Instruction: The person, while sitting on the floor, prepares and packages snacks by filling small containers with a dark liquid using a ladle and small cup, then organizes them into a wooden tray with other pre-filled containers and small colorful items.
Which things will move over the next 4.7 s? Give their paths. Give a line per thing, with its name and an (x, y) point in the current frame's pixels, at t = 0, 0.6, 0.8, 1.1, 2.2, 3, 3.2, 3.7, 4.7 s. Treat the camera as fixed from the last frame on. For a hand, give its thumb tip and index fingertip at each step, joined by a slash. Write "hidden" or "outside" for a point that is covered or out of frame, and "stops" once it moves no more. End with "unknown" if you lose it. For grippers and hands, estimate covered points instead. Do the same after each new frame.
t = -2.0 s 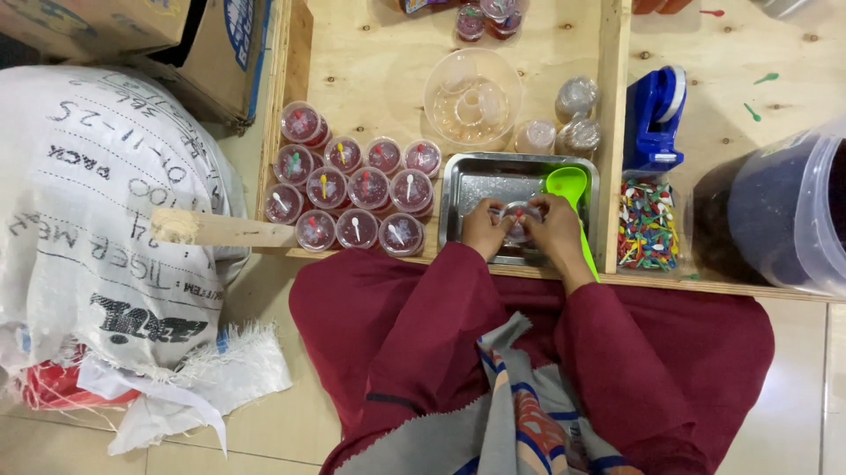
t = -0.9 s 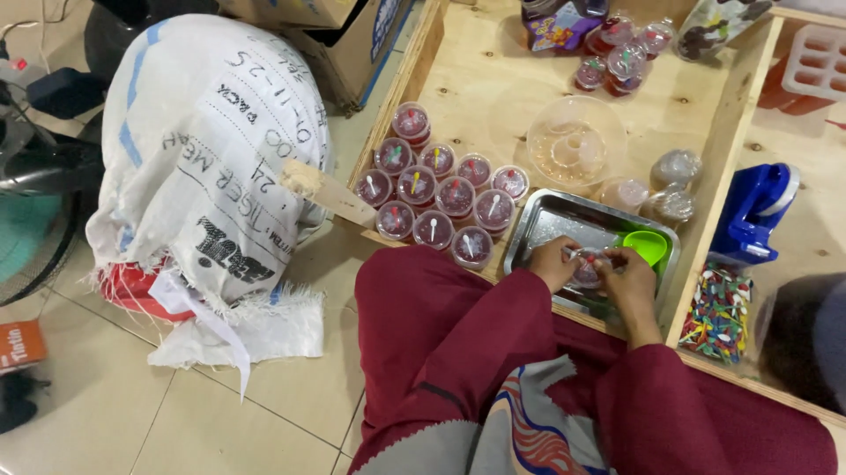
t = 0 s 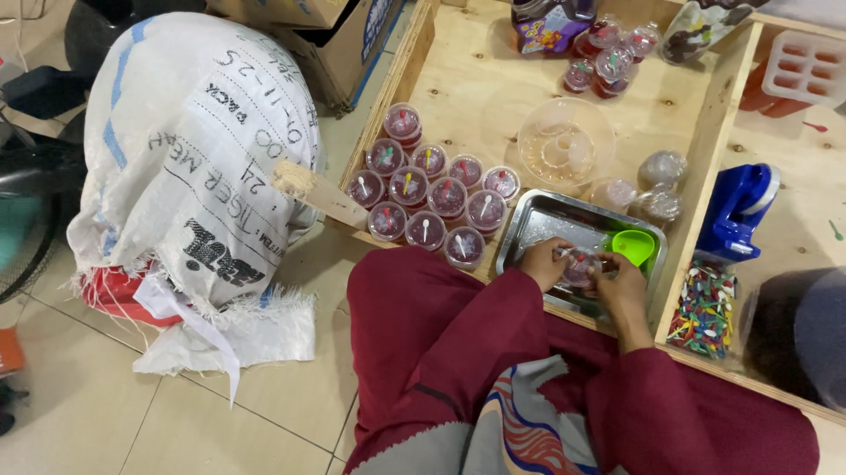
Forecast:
lidded cup of red liquid: (580, 269) (578, 216) (532, 176) (464, 155) (424, 155) stops
small clear open plastic cup: (615, 195) (615, 195) (615, 195) (615, 195) (615, 195) (618, 194) (618, 193) (625, 191) (575, 267)
green plastic ladle: (632, 252) (632, 252) (632, 252) (632, 252) (632, 252) (632, 252) (632, 252) (632, 252) (635, 282)
left hand: (573, 262)/(574, 250) (547, 211)/(548, 186) (455, 172)/(458, 146) (413, 182)/(407, 153) (416, 187)/(409, 165) (494, 178)/(495, 149) (517, 193)/(524, 166) (538, 209)/(549, 184) (582, 292)/(580, 244)
right hand: (582, 272)/(590, 260) (598, 215)/(599, 199) (552, 173)/(550, 154) (482, 146)/(482, 136) (441, 151)/(439, 139) (613, 193)/(629, 169) (606, 197)/(625, 174) (621, 194)/(630, 172) (621, 323)/(642, 315)

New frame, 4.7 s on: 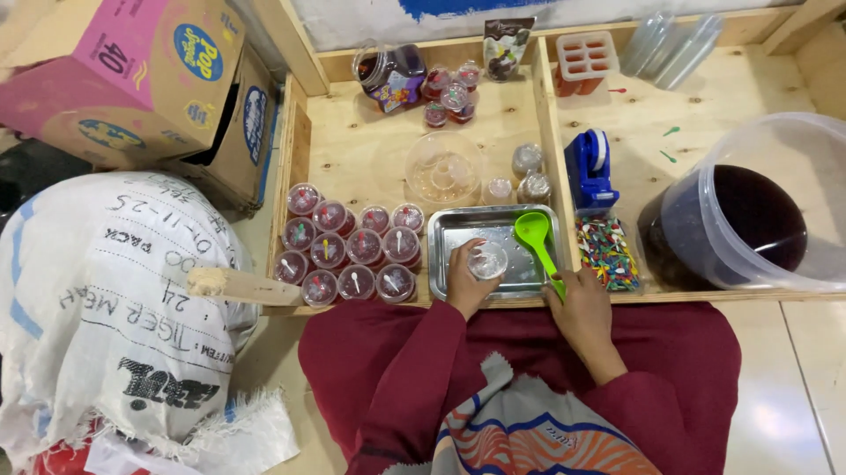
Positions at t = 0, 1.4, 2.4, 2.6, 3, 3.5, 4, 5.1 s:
small clear open plastic cup: (486, 260) (476, 257) (785, 196) (771, 197) (767, 198) (774, 198) (770, 206) (753, 211)
green plastic ladle: (545, 253) (791, 245) (766, 220) (763, 217) (753, 240) (773, 240) (795, 241) outside
left hand: (502, 278)/(482, 239) (494, 265)/(467, 238) (795, 230)/(770, 158) (775, 226)/(760, 165) (775, 226)/(756, 166) (778, 226)/(763, 161) (782, 232)/(762, 174) (757, 233)/(742, 190)
right hand: (545, 291)/(557, 277) outside/(838, 290) (740, 205)/(737, 203) (750, 220)/(757, 217) (752, 235)/(744, 244) (752, 207)/(755, 205) (815, 231)/(798, 236) outside

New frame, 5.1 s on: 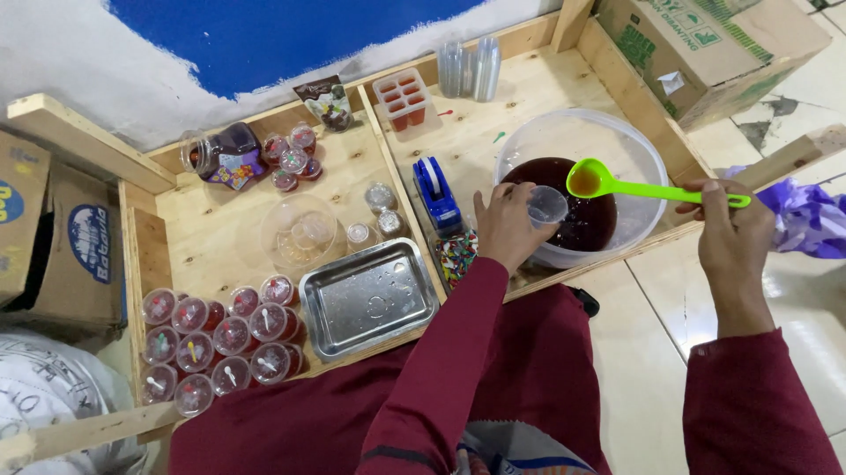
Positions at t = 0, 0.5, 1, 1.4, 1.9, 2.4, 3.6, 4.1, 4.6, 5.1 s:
green plastic ladle: (645, 190) (624, 209) (624, 196) (604, 196) (639, 196) (620, 214) (622, 205) (648, 196) (603, 222) (611, 200)
right hand: (710, 180)/(686, 184) (683, 231)/(662, 230) (660, 231)/(649, 233) (619, 205)/(617, 207) (704, 194)/(679, 197) (679, 242)/(656, 244) (672, 197)/(652, 198) (726, 207)/(696, 208) (644, 277)/(632, 275) (637, 215)/(631, 219)

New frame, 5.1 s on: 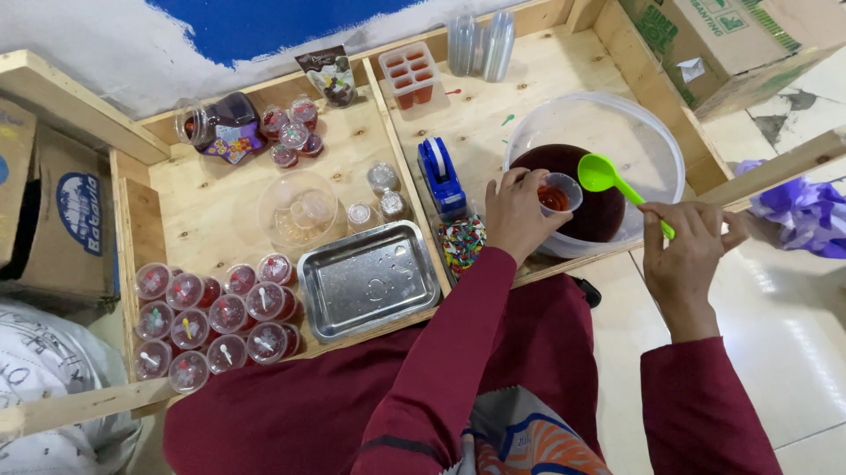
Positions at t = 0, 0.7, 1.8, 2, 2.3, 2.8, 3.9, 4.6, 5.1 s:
green plastic ladle: (625, 190) (654, 189) (633, 191) (617, 191) (615, 197) (664, 191) (634, 191) (632, 195) (664, 191)
right hand: (652, 206)/(645, 211) (724, 200)/(695, 200) (665, 218)/(653, 222) (640, 203)/(633, 208) (640, 197)/(635, 203) (742, 212)/(704, 210) (667, 218)/(655, 221) (681, 196)/(660, 198) (748, 218)/(715, 214)

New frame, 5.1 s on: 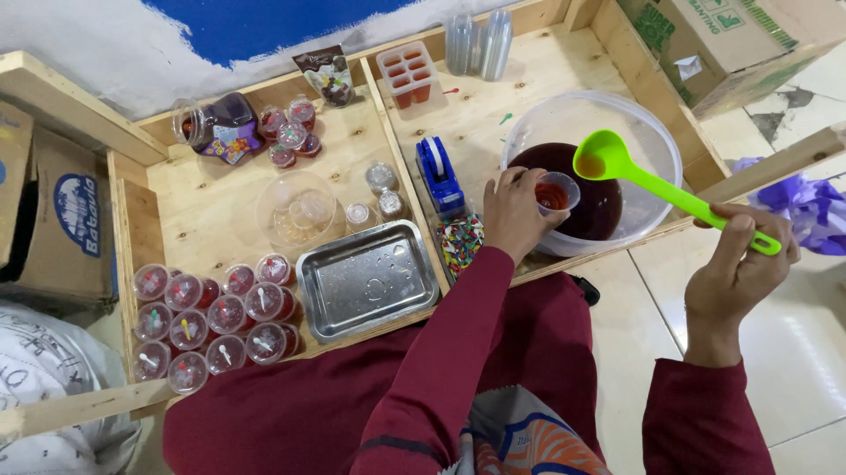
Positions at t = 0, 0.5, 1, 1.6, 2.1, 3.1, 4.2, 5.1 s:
green plastic ladle: (665, 190) (639, 200) (624, 209) (630, 189) (625, 193) (635, 201) (617, 196) (641, 199)
right hand: (749, 216)/(716, 212) (703, 263)/(681, 254) (666, 296)/(656, 280) (659, 210)/(649, 213) (658, 195)/(644, 201) (693, 266)/(672, 255) (643, 196)/(638, 202) (710, 247)/(681, 245)

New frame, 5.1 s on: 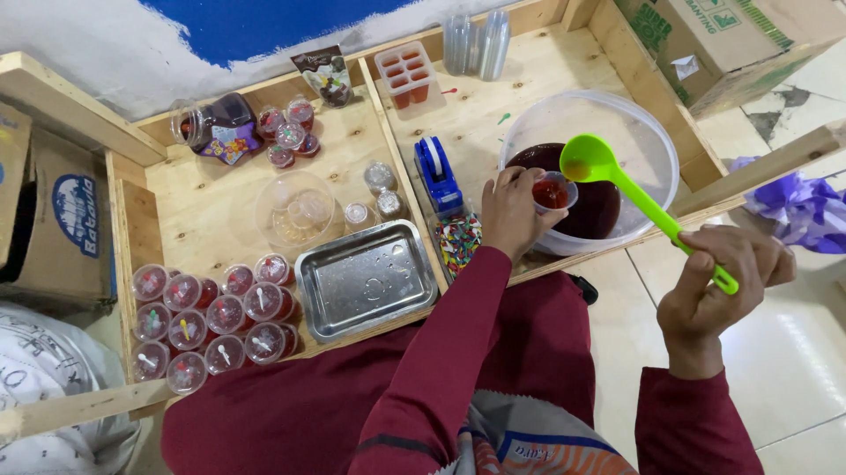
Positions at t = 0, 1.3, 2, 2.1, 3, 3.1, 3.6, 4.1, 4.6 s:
green plastic ladle: (641, 199) (621, 195) (630, 207) (618, 213) (588, 160) (593, 167) (585, 195) (612, 160) (622, 179)
right hand: (710, 247)/(681, 245) (651, 197)/(643, 203) (683, 265)/(665, 255) (659, 275)/(648, 267) (594, 173)/(596, 163) (594, 176)/(599, 170) (573, 201)/(572, 207) (629, 165)/(625, 162) (647, 183)/(642, 184)

